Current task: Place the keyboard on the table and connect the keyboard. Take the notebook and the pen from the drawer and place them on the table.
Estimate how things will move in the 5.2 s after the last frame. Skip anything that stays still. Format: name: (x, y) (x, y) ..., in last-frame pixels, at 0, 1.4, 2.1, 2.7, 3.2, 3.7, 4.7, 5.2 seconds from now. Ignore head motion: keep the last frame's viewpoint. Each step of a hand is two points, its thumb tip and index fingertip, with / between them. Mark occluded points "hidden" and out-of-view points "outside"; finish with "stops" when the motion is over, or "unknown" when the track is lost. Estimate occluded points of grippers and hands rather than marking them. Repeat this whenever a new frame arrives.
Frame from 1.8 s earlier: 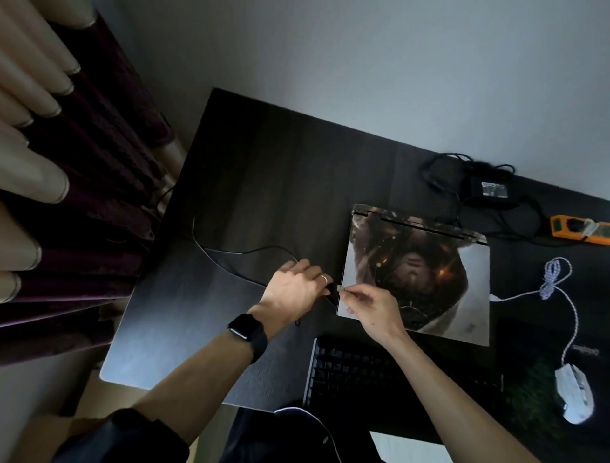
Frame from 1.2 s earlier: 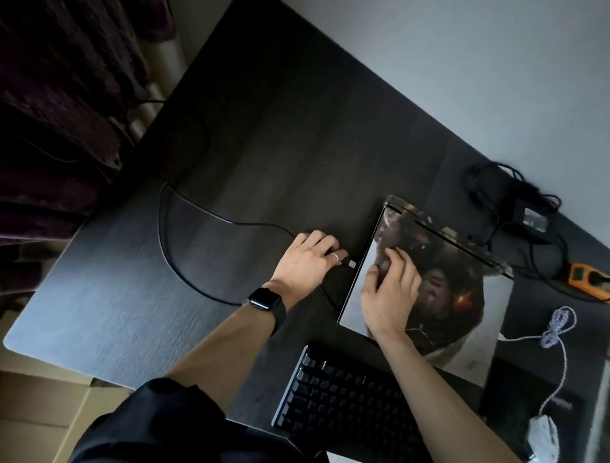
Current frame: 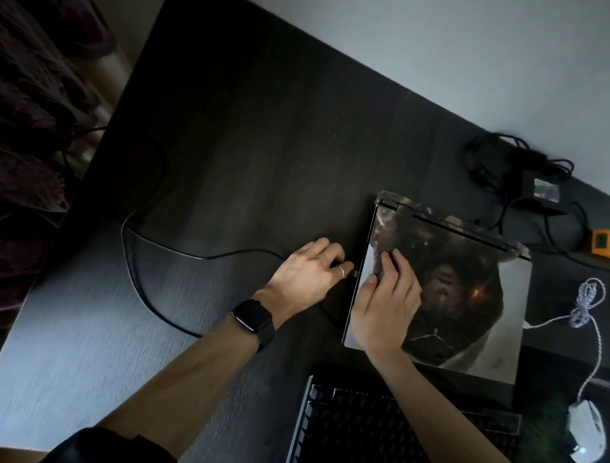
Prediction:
black USB cable plug: (350, 272) (471, 436) hidden hidden hidden hidden hidden hidden
left hand: (333, 268)/(348, 262) outside outside outside outside outside unknown
right hand: (377, 278)/(387, 260) outside outside outside unknown

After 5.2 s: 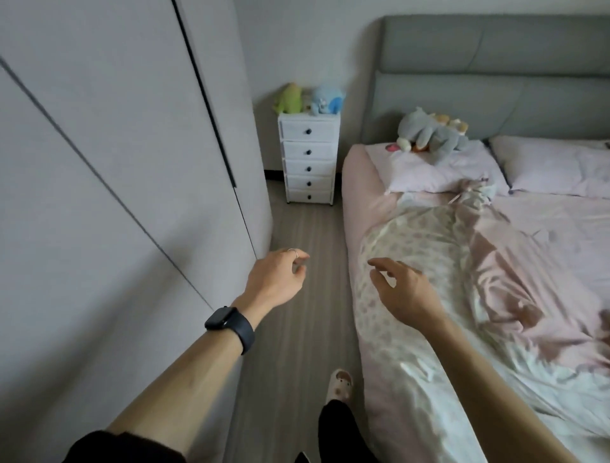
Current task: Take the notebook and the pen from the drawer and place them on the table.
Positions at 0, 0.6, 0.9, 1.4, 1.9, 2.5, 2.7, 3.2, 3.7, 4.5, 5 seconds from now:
purple illustrated notebook: hidden hidden hidden hidden hidden hidden (301, 141) (301, 141) (301, 143) (304, 154) (301, 132)
left hand: (302, 265)/(308, 257) (309, 146)/(309, 146) (307, 120)/(308, 122) (308, 112)/(309, 116) (310, 122)/(308, 127) (310, 130)/(312, 134) (308, 140)/(309, 149) (306, 143)/(305, 150) (298, 127)/(292, 132) (294, 137)/(292, 145) (292, 118)/(290, 115)
right hand: (373, 271)/(367, 263) (350, 138)/(349, 137) (343, 112)/(344, 112) (336, 99)/(337, 103) (333, 119)/(331, 113) (327, 118)/(331, 117) (327, 118)/(332, 117) (325, 122)/(331, 117) (316, 129)/(320, 132) (318, 137)/(318, 142) (317, 123)/(318, 127)

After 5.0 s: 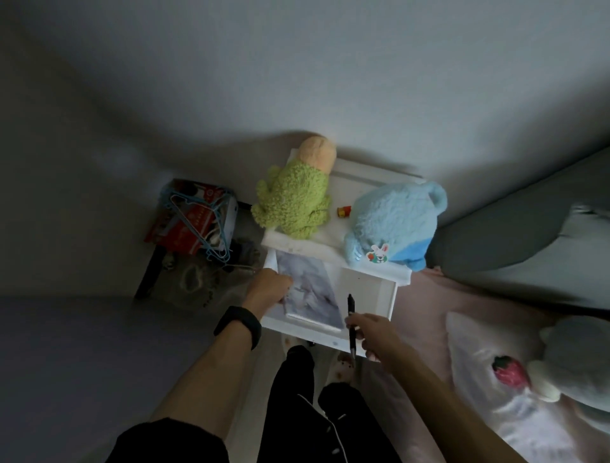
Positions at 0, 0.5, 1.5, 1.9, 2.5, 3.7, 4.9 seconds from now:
white plastic drawer with black knob: (329, 304) (329, 304) (332, 281) (337, 304) hidden hidden hidden
purple illustrated notebook: (309, 290) (250, 356) outside outside outside hidden hidden
black pen: (352, 329) (347, 386) (346, 287) (304, 400) outside hidden hidden
left hand: (289, 279)/(282, 289) (234, 371)/(218, 393) outside outside outside unknown
right hand: (349, 320)/(349, 330) (337, 375)/(335, 390) (334, 288)/(333, 283) (289, 392)/(296, 410) outside unknown

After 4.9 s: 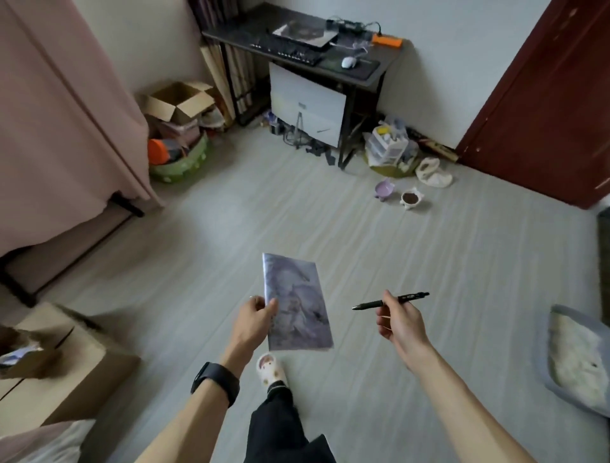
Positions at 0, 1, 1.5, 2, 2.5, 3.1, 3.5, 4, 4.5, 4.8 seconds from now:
purple illustrated notebook: (296, 303) (254, 66) (229, 25) (229, 18) (234, 29) (230, 38) stops
black pen: (391, 301) (312, 62) (281, 25) (269, 14) (259, 15) (240, 30) (246, 30) stops
left hand: (277, 300)/(273, 315) (243, 62)/(242, 68) (219, 19)/(220, 27) (221, 12)/(220, 16) (226, 21)/(225, 25) (225, 28)/(220, 34) (231, 25)/(226, 31) (229, 26)/(226, 30) stops
right hand: (383, 292)/(379, 307) (310, 55)/(306, 64) (280, 19)/(277, 26) (268, 10)/(265, 15) (259, 12)/(255, 16) (241, 29)/(236, 30) (247, 27)/(241, 30) (248, 27)/(244, 32) (244, 30)/(247, 35) (244, 31)/(247, 35)

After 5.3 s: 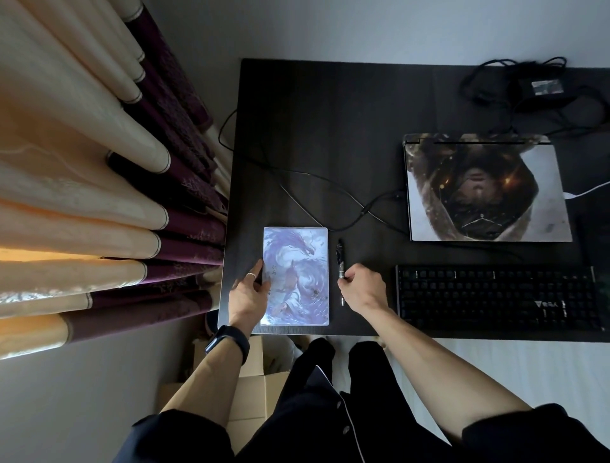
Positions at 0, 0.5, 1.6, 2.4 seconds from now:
left hand: (267, 277)/(258, 261) (268, 279)/(259, 261) (451, 316)/(434, 283) (468, 327)/(453, 290)
right hand: (342, 277)/(345, 276) (337, 280)/(342, 279) (528, 328)/(525, 314) (554, 340)/(550, 305)

